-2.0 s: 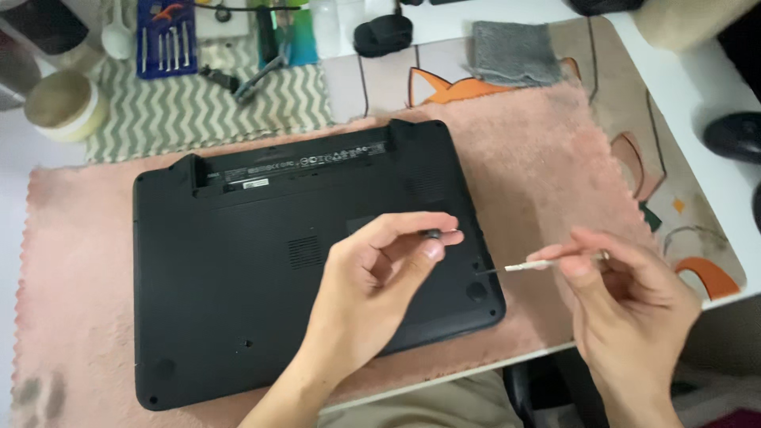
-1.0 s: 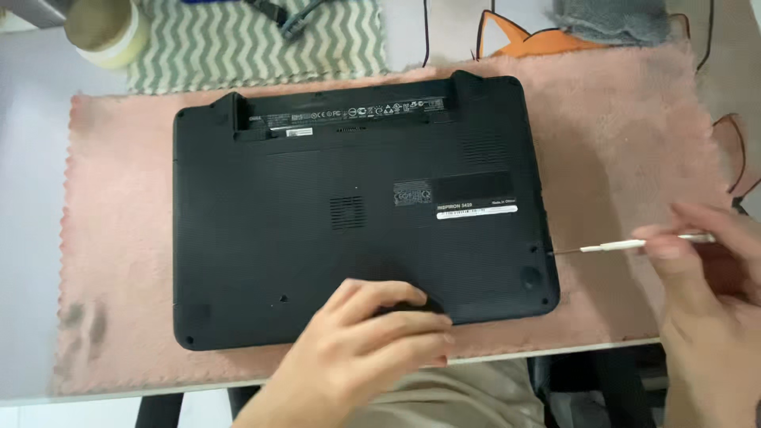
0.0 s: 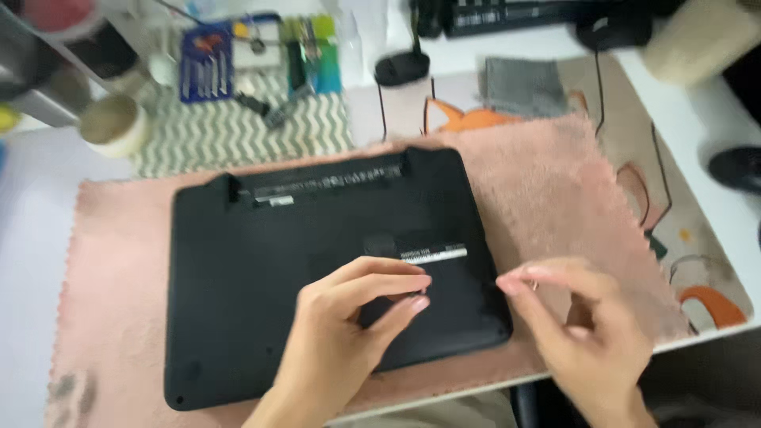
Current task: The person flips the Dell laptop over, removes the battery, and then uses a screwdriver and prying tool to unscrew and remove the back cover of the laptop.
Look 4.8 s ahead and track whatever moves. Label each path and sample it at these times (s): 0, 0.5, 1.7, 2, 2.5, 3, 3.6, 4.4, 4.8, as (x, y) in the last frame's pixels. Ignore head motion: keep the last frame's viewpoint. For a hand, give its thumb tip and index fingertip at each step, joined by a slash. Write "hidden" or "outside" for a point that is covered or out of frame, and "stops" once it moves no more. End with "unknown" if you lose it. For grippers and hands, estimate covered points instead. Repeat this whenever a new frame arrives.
small silver precision screwdriver: (518, 284) (504, 272) (497, 265) (495, 271) (515, 272) (514, 275) (520, 273) (559, 262) (538, 267)
small black magnet holding screws: (421, 292) (456, 278) hidden hidden hidden hidden hidden (486, 284) (485, 286)
left hand: (426, 304)/(435, 291) (467, 294)/(475, 274) (465, 298)/(472, 295) (466, 299)/(473, 293) (464, 296)/(470, 292) (463, 295)/(471, 291) (464, 294)/(472, 290) (485, 295)/(498, 280) (485, 301)/(502, 279)
right hand: (509, 290)/(532, 277) (499, 289)/(524, 287) (491, 277)/(512, 259) (507, 281)/(502, 248) (514, 282)/(513, 260) (522, 285)/(514, 265) (507, 281)/(518, 254) (574, 263)/(584, 224) (535, 275)/(542, 244)

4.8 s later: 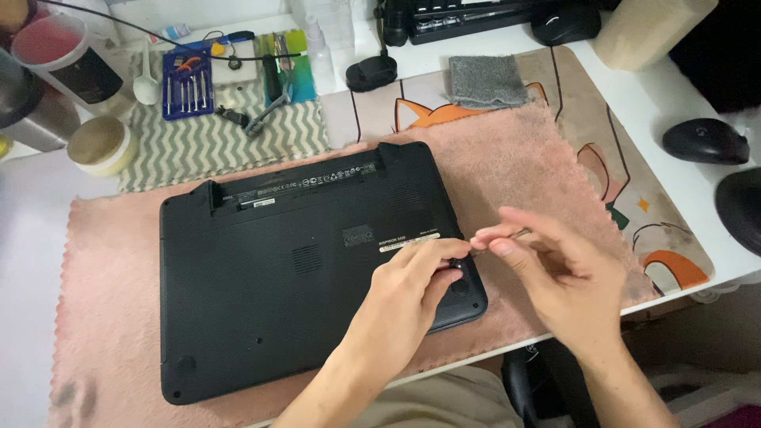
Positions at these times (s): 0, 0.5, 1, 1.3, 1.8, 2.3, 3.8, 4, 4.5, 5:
small silver precision screwdriver: (499, 241) (503, 244) (488, 249) (480, 250) (489, 246) (486, 244) (536, 227) (518, 230) (489, 237) (476, 240)
small black magnet holding screws: (454, 264) (449, 259) (456, 261) (453, 262) (457, 259) (456, 260) (455, 252) (457, 260) (440, 252) (445, 255)
left hand: (455, 278)/(469, 256) (443, 268)/(453, 228) (449, 270)/(461, 225) (448, 268)/(463, 225) (452, 268)/(466, 227) (449, 267)/(466, 230) (449, 262)/(470, 225) (448, 272)/(477, 231) (435, 260)/(453, 221) (439, 265)/(456, 226)
right hand: (498, 249)/(501, 219) (500, 255)/(504, 227) (479, 258)/(474, 228) (475, 264)/(466, 239) (477, 258)/(477, 227) (477, 255)/(475, 223) (554, 222)/(557, 191) (531, 225)/(534, 197) (489, 246)/(489, 220) (476, 242)/(472, 224)

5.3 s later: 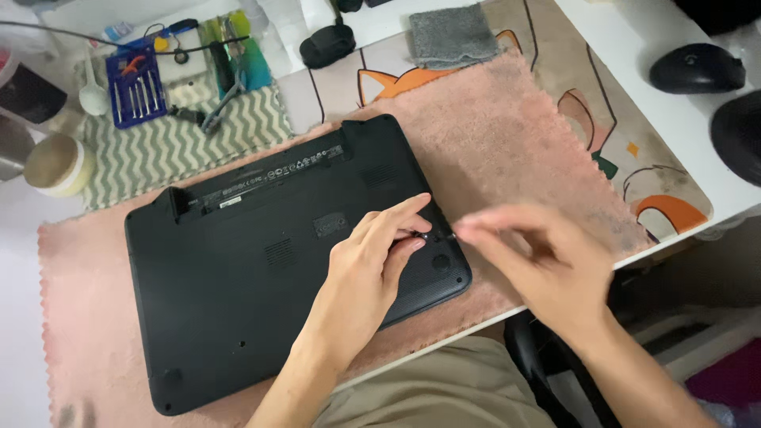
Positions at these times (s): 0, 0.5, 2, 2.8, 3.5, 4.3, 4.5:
small silver precision screwdriver: (464, 233) (455, 264) (458, 214) (441, 219) (445, 214) (434, 219) (446, 214)
left hand: (415, 246)/(428, 205) (413, 247)/(430, 206) (416, 247)/(418, 195) (416, 244)/(420, 194) (418, 246)/(419, 195) (433, 253)/(428, 188) (427, 250)/(432, 191)
right hand: (464, 247)/(479, 227) (480, 300)/(463, 287) (457, 221)/(451, 213) (431, 238)/(440, 206) (453, 222)/(432, 187) (440, 228)/(428, 207) (453, 225)/(429, 189)

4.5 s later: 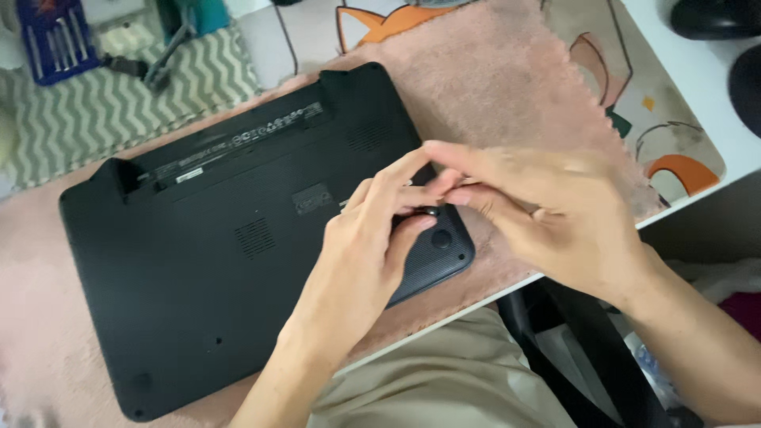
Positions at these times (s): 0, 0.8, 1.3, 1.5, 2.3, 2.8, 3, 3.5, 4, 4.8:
small silver precision screwdriver: (454, 188) (517, 158) (547, 127) (488, 58) (379, 23) (360, 38) (367, 45) (376, 45) (385, 47) (379, 38)
small black magnet holding screws: (429, 212) (438, 209) (336, 156) (327, 121) (333, 47) (331, 61) (335, 62) (345, 65) stops
left hand: (428, 228)/(435, 160) (426, 218)/(442, 159) (337, 174)/(317, 120) (325, 131)/(319, 92) (340, 60)/(345, 51) (342, 81)/(345, 53) (346, 81)/(347, 58) (352, 86)/(350, 63) (354, 82)/(355, 69) (345, 75)/(354, 63)
right hand: (461, 201)/(434, 159) (519, 148)/(521, 98) (540, 120)/(568, 83) (483, 42)/(509, 27) (368, 35)/(386, 28) (356, 31)/(406, 56) (365, 34)/(392, 64) (412, 43)/(402, 51) (374, 46)/(430, 50) (378, 60)/(382, 58)

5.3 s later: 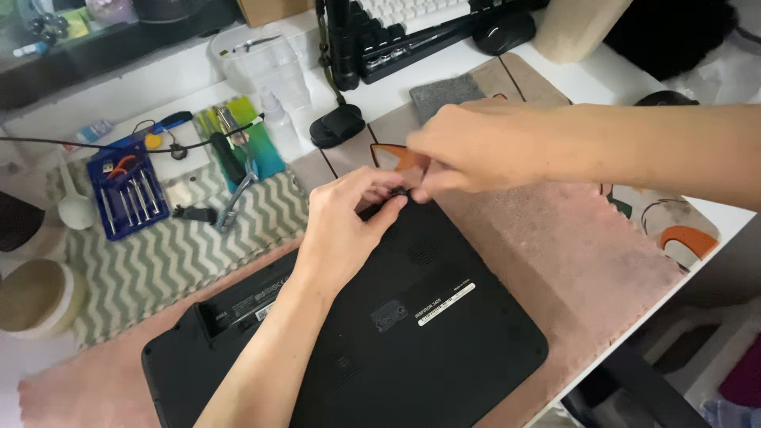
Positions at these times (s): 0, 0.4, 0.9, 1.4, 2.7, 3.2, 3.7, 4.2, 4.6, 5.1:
small silver precision screwdriver: (423, 175) (424, 169) (423, 169) (429, 158) (350, 176) (366, 178) (369, 181) (372, 178) stops
small black magnet holding screws: (400, 193) (401, 193) (415, 190) (415, 179) (272, 219) (263, 218) (272, 226) (275, 226) (280, 226) (273, 224)
left hand: (402, 205)/(403, 186) (405, 206)/(398, 169) (415, 203)/(411, 166) (412, 189)/(406, 147) (283, 233)/(287, 215) (271, 230)/(272, 217) (282, 234)/(284, 226) (287, 237)/(288, 232) (291, 240)/(287, 224) (284, 236)/(277, 219)
right hand: (428, 190)/(434, 179) (428, 177)/(430, 181) (426, 174)/(471, 174) (433, 167)/(443, 178) (343, 180)/(340, 193) (361, 170)/(361, 167) (361, 179)/(360, 177) (364, 180)/(383, 166) (371, 188)/(395, 191) (364, 188)/(396, 197)

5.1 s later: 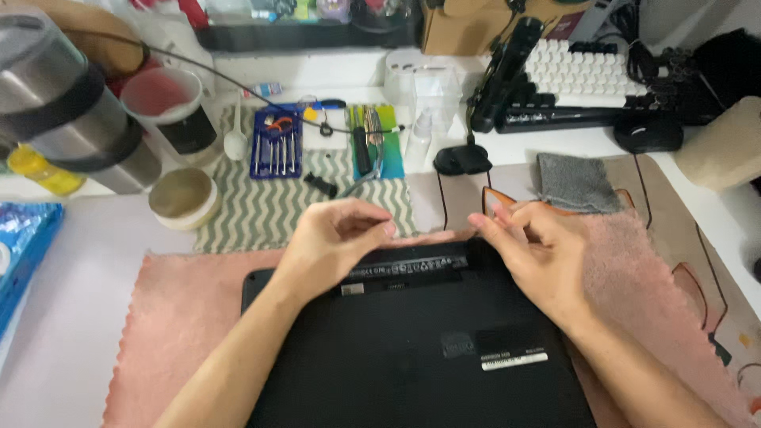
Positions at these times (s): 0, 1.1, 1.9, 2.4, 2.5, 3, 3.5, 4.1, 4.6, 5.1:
small silver precision screwdriver: (489, 222) (484, 218) (483, 222) (485, 215) (477, 222) (473, 233) (472, 224) stops
right hand: (473, 225)/(500, 245) (473, 216)/(500, 199) (469, 233)/(487, 227) (471, 234)/(489, 232) (469, 226)/(484, 227) (469, 224)/(503, 227) (476, 237)/(486, 240) (460, 240)/(507, 240) (472, 235)/(503, 240) (473, 245)/(498, 242)

